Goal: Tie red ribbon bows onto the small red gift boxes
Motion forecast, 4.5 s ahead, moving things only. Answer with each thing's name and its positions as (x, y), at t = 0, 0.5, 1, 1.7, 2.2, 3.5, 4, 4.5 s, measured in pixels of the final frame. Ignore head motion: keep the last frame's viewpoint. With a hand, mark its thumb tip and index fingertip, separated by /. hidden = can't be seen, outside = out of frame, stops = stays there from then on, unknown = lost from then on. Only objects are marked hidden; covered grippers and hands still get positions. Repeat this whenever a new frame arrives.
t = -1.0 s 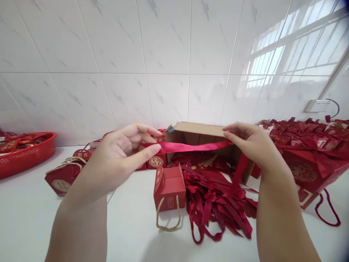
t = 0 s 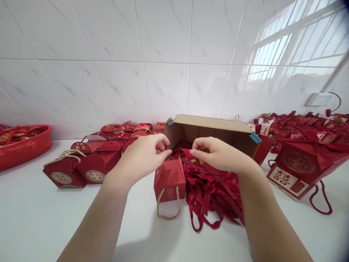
red satin ribbon: (185, 152) (185, 158) stops
left hand: (172, 149)/(170, 148) (171, 166)/(174, 169) (176, 163)/(179, 166) (177, 165)/(179, 165) (176, 163)/(180, 164) (174, 157)/(179, 162) (175, 160)/(177, 164) (172, 155)/(172, 159)
right hand: (191, 152)/(199, 158) (192, 163)/(201, 168) (192, 161)/(201, 168) (191, 161)/(197, 166) (192, 161)/(198, 166) (188, 160)/(193, 163) (188, 160)/(194, 165) (185, 162)/(193, 167)

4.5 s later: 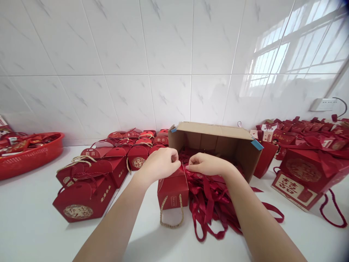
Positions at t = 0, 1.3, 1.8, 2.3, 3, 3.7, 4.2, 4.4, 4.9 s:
red satin ribbon: (185, 167) (222, 149) (226, 159) (171, 168) (170, 169) (168, 171) (172, 171) (165, 169) (174, 169)
left hand: (175, 162)/(175, 167) (167, 182)/(159, 178) (164, 170)/(162, 167) (160, 170)/(157, 168) (160, 171)/(157, 169) (160, 168)/(159, 170) (150, 137)/(149, 139) (129, 121)/(123, 119) (161, 174)/(163, 170)
right hand: (188, 170)/(195, 174) (251, 125)/(251, 123) (234, 118)/(228, 123) (174, 170)/(176, 176) (175, 173)/(178, 179) (171, 171)/(176, 179) (186, 157)/(187, 165) (194, 166)/(198, 172) (191, 176)/(197, 182)

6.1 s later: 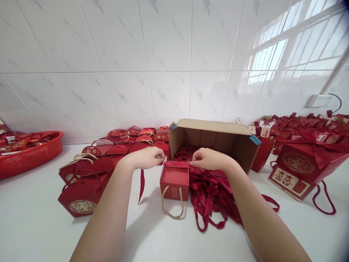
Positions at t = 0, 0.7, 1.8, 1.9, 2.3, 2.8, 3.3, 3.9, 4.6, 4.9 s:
small red gift box with gold rope handle: (174, 182) (174, 182) (183, 190) (182, 190) (183, 190) (181, 190) (179, 193) (176, 195) stops
red satin ribbon: (176, 164) (176, 164) (180, 171) (180, 171) (180, 171) (179, 171) (178, 172) (176, 173) stops
left hand: (164, 161)/(161, 165) (164, 162)/(153, 163) (155, 142)/(149, 143) (153, 139)/(149, 139) (146, 133)/(144, 138) (158, 137)/(161, 132) (155, 123)/(154, 124) (148, 120)/(143, 118) (154, 126)/(149, 117) (152, 122)/(149, 117)
right hand: (191, 164)/(198, 168) (191, 163)/(208, 166) (205, 134)/(210, 143) (206, 132)/(206, 141) (214, 124)/(206, 133) (224, 114)/(200, 122) (209, 126)/(199, 122) (197, 135)/(195, 125) (200, 134)/(198, 124) (202, 133)/(198, 125)

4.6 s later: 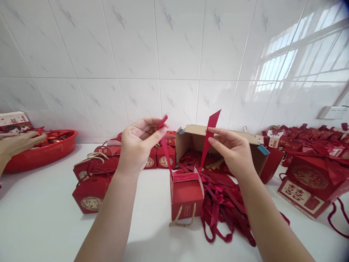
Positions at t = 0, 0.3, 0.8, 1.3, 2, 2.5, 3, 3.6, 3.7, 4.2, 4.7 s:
red satin ribbon: (185, 176) (186, 177) (185, 176) (185, 176) (185, 176) (186, 177) (185, 176) (190, 154) (189, 154) (190, 155) (185, 157)
left hand: (168, 131)/(164, 122) (167, 127)/(164, 122) (161, 123)/(156, 123) (166, 129)/(165, 120) (165, 129)/(165, 122) (167, 128)/(149, 104) (185, 141)/(183, 140) (190, 148)/(181, 124) (191, 149)/(183, 126) (191, 151)/(187, 133) (188, 145)/(186, 139)
right hand: (210, 140)/(208, 130) (212, 139)/(208, 131) (212, 139)/(208, 130) (213, 138)/(209, 130) (214, 137)/(210, 129) (214, 137)/(210, 129) (200, 143)/(200, 129) (193, 152)/(185, 149) (193, 149)/(186, 150) (195, 149)/(189, 148) (203, 150)/(187, 155)

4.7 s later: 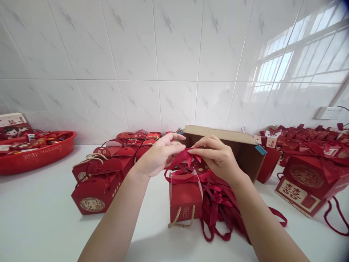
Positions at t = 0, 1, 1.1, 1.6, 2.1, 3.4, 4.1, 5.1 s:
small red gift box with gold rope handle: (185, 198) (185, 198) (185, 198) (190, 209) (188, 203) (188, 202) (189, 203) (192, 211)
red satin ribbon: (184, 157) (187, 152) (188, 151) (190, 163) (188, 189) (186, 184) (188, 187) (192, 185)
left hand: (187, 145)/(185, 139) (189, 142)/(192, 139) (190, 144)/(192, 139) (170, 151)/(171, 146) (143, 197)/(130, 208) (181, 181)/(175, 179) (177, 177)/(170, 193) (179, 193)/(173, 187)
right hand: (202, 150)/(186, 155) (201, 150)/(188, 146) (199, 150)/(189, 145) (213, 160)/(208, 154) (248, 194)/(242, 193) (192, 182)/(203, 188) (198, 178)/(207, 191) (201, 191)/(194, 178)

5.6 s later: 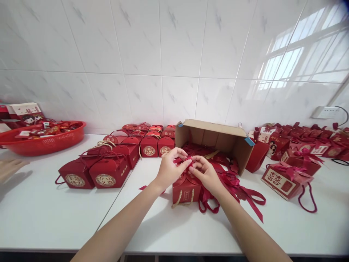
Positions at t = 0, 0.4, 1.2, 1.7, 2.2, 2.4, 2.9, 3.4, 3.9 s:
small red gift box with gold rope handle: (186, 187) (187, 185) (188, 188) (187, 188) (186, 189) (187, 188) (186, 191) (183, 192) (184, 194)
red satin ribbon: (187, 163) (188, 164) (194, 163) (188, 166) (186, 167) (187, 167) (186, 170) (184, 171) (184, 174)
left hand: (191, 160)/(187, 157) (178, 167)/(172, 173) (199, 158)/(198, 151) (186, 167)/(184, 167) (186, 169)/(182, 169) (187, 170)/(182, 171) (184, 171)/(183, 172) (181, 171)/(179, 172) (180, 173)/(181, 174)
right hand: (189, 168)/(188, 161) (190, 166)/(186, 168) (188, 171)/(184, 171) (188, 169)/(186, 173) (190, 168)/(190, 164) (190, 168)/(187, 166) (188, 173)/(187, 173) (182, 175)/(184, 182) (191, 171)/(190, 173)

